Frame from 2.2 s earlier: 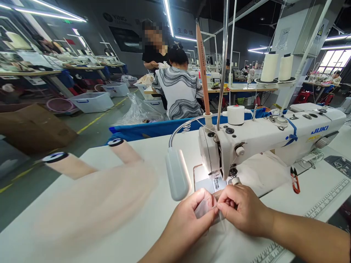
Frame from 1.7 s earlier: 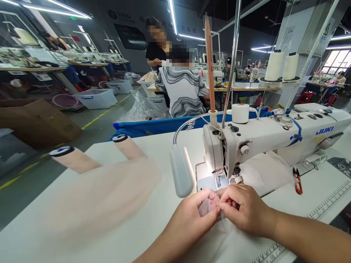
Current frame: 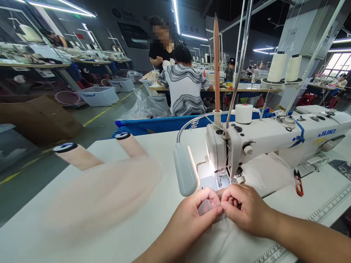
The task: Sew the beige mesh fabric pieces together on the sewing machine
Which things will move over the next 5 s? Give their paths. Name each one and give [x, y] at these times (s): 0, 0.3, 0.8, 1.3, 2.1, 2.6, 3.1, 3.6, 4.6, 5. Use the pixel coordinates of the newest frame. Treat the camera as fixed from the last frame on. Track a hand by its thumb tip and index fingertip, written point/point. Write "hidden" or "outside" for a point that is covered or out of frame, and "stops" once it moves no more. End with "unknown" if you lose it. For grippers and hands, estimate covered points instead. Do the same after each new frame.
sheer beige mesh fabric piece: [223, 231] [223, 230] [222, 219] [224, 211] [222, 201] [221, 200] [217, 194] [217, 191] [221, 198] [221, 197]
left hand: [223, 205]/[216, 213] [222, 205]/[214, 218] [213, 202]/[219, 211] [212, 203]/[221, 205] [211, 199]/[222, 198] [217, 226]/[217, 215] [207, 201]/[215, 199] [208, 189]/[210, 200] [211, 213]/[217, 224] [203, 208]/[213, 218]
right hand: [225, 204]/[228, 209] [224, 204]/[229, 207] [227, 196]/[225, 199] [232, 196]/[225, 201] [233, 192]/[229, 198] [230, 200]/[225, 205] [228, 191]/[225, 196] [227, 192]/[226, 198] [235, 206]/[232, 214] [234, 201]/[226, 208]

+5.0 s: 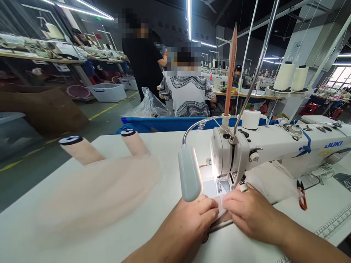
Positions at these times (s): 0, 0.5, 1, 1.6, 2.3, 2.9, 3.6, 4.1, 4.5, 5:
sheer beige mesh fabric piece: [220, 205] [221, 204] [221, 201] [220, 197] [221, 200] [224, 198] [222, 203] [223, 206] [223, 204] [224, 202]
left hand: [201, 215]/[212, 226] [205, 215]/[217, 224] [203, 208]/[215, 215] unknown
right hand: [234, 210]/[226, 217] [234, 210]/[229, 219] [237, 204]/[226, 211] [235, 200]/[222, 201] [247, 189]/[242, 195] [232, 194]/[226, 189] [233, 209]/[224, 210] [233, 210]/[225, 211] [235, 208]/[227, 213] [239, 203]/[227, 205]

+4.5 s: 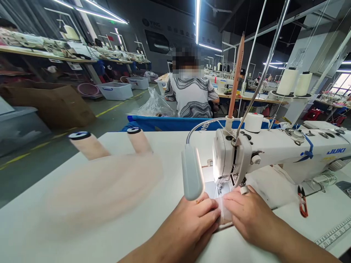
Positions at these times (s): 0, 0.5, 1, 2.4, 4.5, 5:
sheer beige mesh fabric piece: [223, 207] [223, 204] [221, 200] [204, 181] hidden hidden
sheer beige mesh fabric piece: hidden hidden hidden hidden [225, 237] [229, 247]
left hand: [212, 217]/[219, 224] [213, 209]/[221, 213] [209, 206]/[220, 207] unknown
right hand: [234, 211]/[226, 216] [238, 206]/[226, 207] [234, 211]/[226, 217] [236, 202]/[220, 203] outside [236, 222]/[237, 226]

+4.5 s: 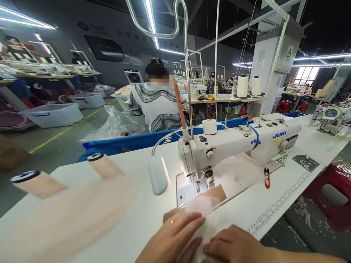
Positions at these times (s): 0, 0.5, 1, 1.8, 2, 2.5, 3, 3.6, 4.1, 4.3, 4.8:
sheer beige mesh fabric piece: [207, 228] [209, 233] [195, 234] [197, 235] [198, 231] [199, 235] [200, 233] [201, 233] [203, 232] [204, 231] [205, 222]
right hand: outside [215, 212]/[216, 215] [205, 241]/[202, 236] [197, 216]/[200, 210] [196, 211]/[197, 210] [199, 209]/[202, 211] [199, 210]/[199, 208] [199, 210]/[200, 210] [201, 210]/[204, 209] [202, 205]/[201, 204] [205, 200]/[203, 206]

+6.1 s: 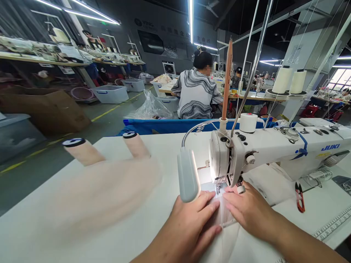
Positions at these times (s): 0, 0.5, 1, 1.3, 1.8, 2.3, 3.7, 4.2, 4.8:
sheer beige mesh fabric piece: [225, 218] [219, 206] [219, 202] [222, 221] [221, 211] [218, 202] [219, 201] [219, 198] [216, 205]
left hand: [214, 225]/[219, 211] [204, 212]/[211, 215] [215, 205]/[208, 223] [209, 221]/[216, 235] [208, 210]/[214, 219] [211, 203]/[215, 217] [205, 206]/[214, 214] unknown
right hand: [230, 205]/[225, 207] [230, 203]/[228, 213] [231, 199]/[230, 209] [229, 221]/[238, 231] [234, 209]/[230, 214] [229, 199]/[226, 208] [232, 202]/[229, 210] [232, 197]/[224, 198] [233, 201]/[222, 200]

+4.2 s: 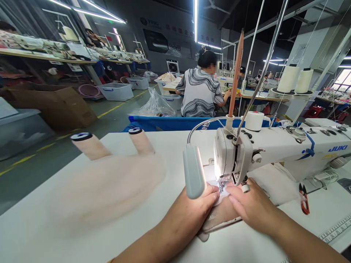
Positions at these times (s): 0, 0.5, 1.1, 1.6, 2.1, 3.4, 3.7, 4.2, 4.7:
sheer beige mesh fabric piece: [222, 197] [219, 203] [224, 212] [224, 207] [223, 207] [223, 200] [221, 206] [223, 204] [222, 193]
right hand: [235, 196]/[227, 197] [236, 200]/[225, 199] [232, 213]/[231, 220] [233, 207]/[227, 209] [240, 215]/[237, 222] [228, 202]/[229, 213] [232, 216]/[236, 225] [233, 206]/[229, 214] [233, 198]/[225, 199]

